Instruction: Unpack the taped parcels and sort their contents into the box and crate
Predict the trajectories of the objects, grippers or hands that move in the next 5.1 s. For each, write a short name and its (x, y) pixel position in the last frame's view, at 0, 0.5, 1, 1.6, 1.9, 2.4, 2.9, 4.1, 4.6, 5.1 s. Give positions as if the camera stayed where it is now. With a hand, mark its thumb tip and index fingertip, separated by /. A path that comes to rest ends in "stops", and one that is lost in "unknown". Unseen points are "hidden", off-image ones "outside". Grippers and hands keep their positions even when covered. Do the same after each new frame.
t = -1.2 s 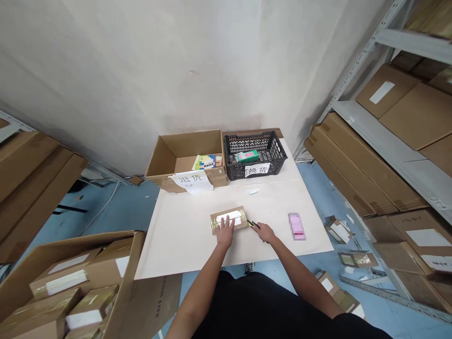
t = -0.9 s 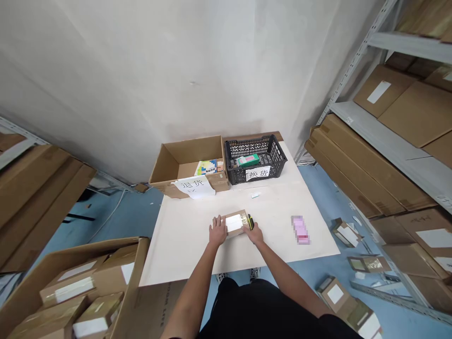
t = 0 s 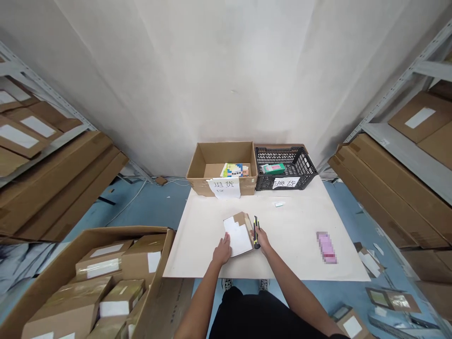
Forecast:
small taped cardboard parcel: (239, 234) (222, 241) (225, 233) (229, 230) (233, 238) (234, 232) (233, 233) (232, 229) (232, 227) (237, 228)
black and yellow utility knife: (256, 233) (238, 237) (227, 222) (257, 254) (260, 250) (258, 243) (264, 249) (257, 238) (256, 250) (281, 232)
left hand: (231, 247)/(232, 234) (220, 249)/(215, 229) (226, 240)/(222, 222) (229, 236)/(222, 224) (235, 245)/(234, 230) (237, 243)/(238, 226) (238, 240)/(237, 225) (237, 241)/(236, 225) (239, 238)/(236, 225) (233, 230)/(231, 216)
right hand: (255, 224)/(253, 231) (235, 235)/(236, 240) (224, 229)/(227, 223) (254, 252)/(255, 253) (257, 241)/(258, 246) (252, 232)/(255, 241) (258, 239)/(259, 247) (255, 227)/(254, 236) (251, 240)/(255, 252) (282, 231)/(286, 233)

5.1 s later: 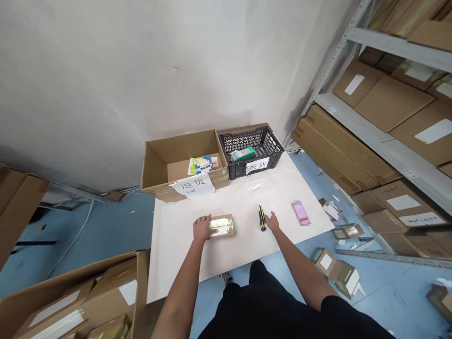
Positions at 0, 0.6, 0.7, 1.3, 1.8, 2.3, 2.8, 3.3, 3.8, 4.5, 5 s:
small taped cardboard parcel: (220, 226) (238, 226) (238, 226) (235, 226) (240, 226) (243, 230) (232, 229) (210, 223) (195, 232) (186, 232) (176, 239)
translucent bubble wrap: hidden hidden hidden (254, 231) (254, 231) (254, 231) (254, 231) (254, 231) (178, 239) (182, 234) (219, 226)
small blue and yellow booklet: hidden hidden hidden hidden hidden hidden hidden hidden hidden (202, 228) (224, 224)
left hand: (216, 229)/(211, 216) (228, 224)/(230, 232) (229, 225)/(230, 231) (228, 231)/(217, 227) (241, 233)/(242, 226) (251, 249)/(246, 238) (233, 254)/(236, 253) (211, 247)/(215, 246) (190, 257)/(195, 257) (181, 260)/(186, 257) (168, 268)/(172, 255)
right hand: (264, 214)/(267, 214) (243, 218)/(247, 204) (243, 218)/(247, 204) unknown

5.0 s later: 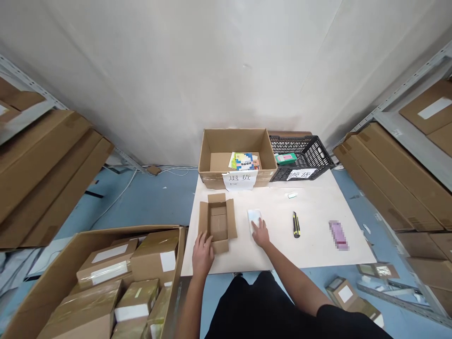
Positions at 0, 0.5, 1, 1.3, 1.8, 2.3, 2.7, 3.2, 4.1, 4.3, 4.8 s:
translucent bubble wrap: (254, 221) (257, 219) (261, 222) (260, 222) (270, 224) (264, 227) (265, 230) (271, 231) (264, 232) stops
small blue and yellow booklet: (254, 221) (256, 217) (261, 218) (260, 218) (271, 216) (276, 215) (276, 215) (274, 215) (292, 194) (293, 193) (301, 192)
left hand: (209, 247)/(214, 236) (247, 241)/(251, 229) (247, 244)/(250, 231) (247, 249)/(251, 237) (247, 250)/(249, 236) (246, 249)/(244, 236) (242, 255)/(246, 251) (269, 219)/(266, 214) (296, 207)/(287, 197) (303, 209)/(293, 195) (315, 204)/(303, 192)

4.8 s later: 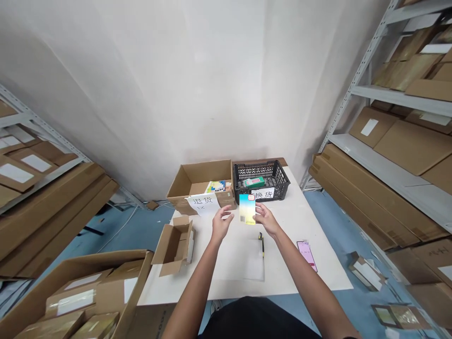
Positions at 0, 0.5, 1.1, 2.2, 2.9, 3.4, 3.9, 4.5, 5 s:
small taped cardboard parcel: (174, 245) (174, 245) (174, 245) (174, 245) (174, 245) (178, 243) (186, 254) (250, 243) outside
translucent bubble wrap: (242, 259) (242, 259) (242, 259) (242, 259) (246, 260) (222, 243) (236, 243) (254, 243) outside
small blue and yellow booklet: (247, 209) (239, 207) (217, 205) (214, 187) (214, 187) (214, 187) (214, 187) (214, 187) hidden
left hand: (237, 215)/(234, 206) (233, 213)/(231, 203) (209, 205)/(211, 199) (214, 232)/(218, 231) (242, 263)/(242, 256) (182, 254)/(182, 247) (180, 284)/(185, 278) (236, 273)/(241, 273) outside
right hand: (251, 217)/(250, 204) (247, 210)/(247, 203) (210, 207)/(211, 200) (242, 239)/(242, 235) (243, 257)/(243, 255) (209, 246)/(217, 242) unknown

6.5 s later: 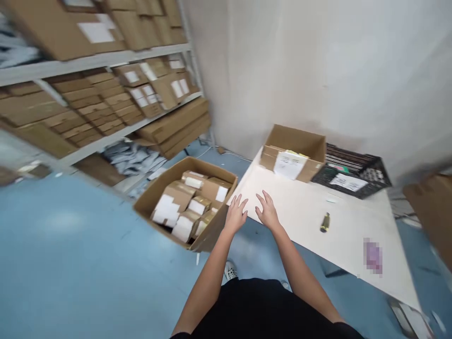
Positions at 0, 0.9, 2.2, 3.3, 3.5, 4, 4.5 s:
black and yellow utility knife: (325, 222) (325, 222) (325, 222) (325, 222) (325, 222) (325, 222) (323, 197)
larger taped cardboard parcel: (172, 204) (172, 204) (163, 198) (292, 203) (292, 200) stops
left hand: (245, 212)/(248, 201) (179, 200)/(173, 192) (169, 209)/(158, 202) (280, 223)/(287, 212) (286, 204)/(292, 192) (281, 199)/(292, 184) (284, 202)/(293, 184)
right hand: (257, 207)/(256, 195) (188, 189)/(181, 182) (175, 200)/(165, 190) (297, 230)/(299, 212) (309, 219)/(311, 203) (325, 220)/(326, 221) (318, 201)/(321, 199)

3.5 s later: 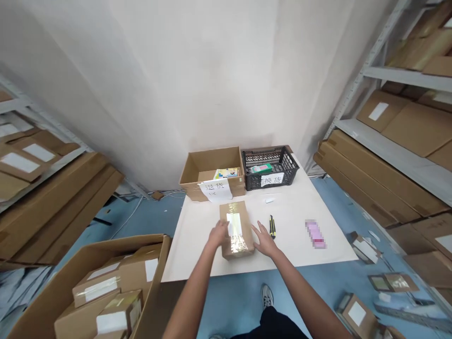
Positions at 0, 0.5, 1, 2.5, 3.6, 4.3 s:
black and yellow utility knife: (272, 227) (272, 227) (261, 207) (240, 218) (274, 214) (275, 216)
larger taped cardboard parcel: (236, 229) (234, 227) (235, 229) (241, 227) (248, 217) (244, 220)
left hand: (228, 242)/(230, 223) (223, 237)/(230, 210) (228, 238)/(230, 211) (234, 237)/(234, 215) (248, 231)/(240, 218) (249, 225)/(244, 214)
right hand: (256, 244)/(251, 225) (274, 227)/(276, 226) (259, 214)/(262, 209) (242, 227)/(239, 217) (263, 217)/(279, 212) (270, 209)/(273, 216)

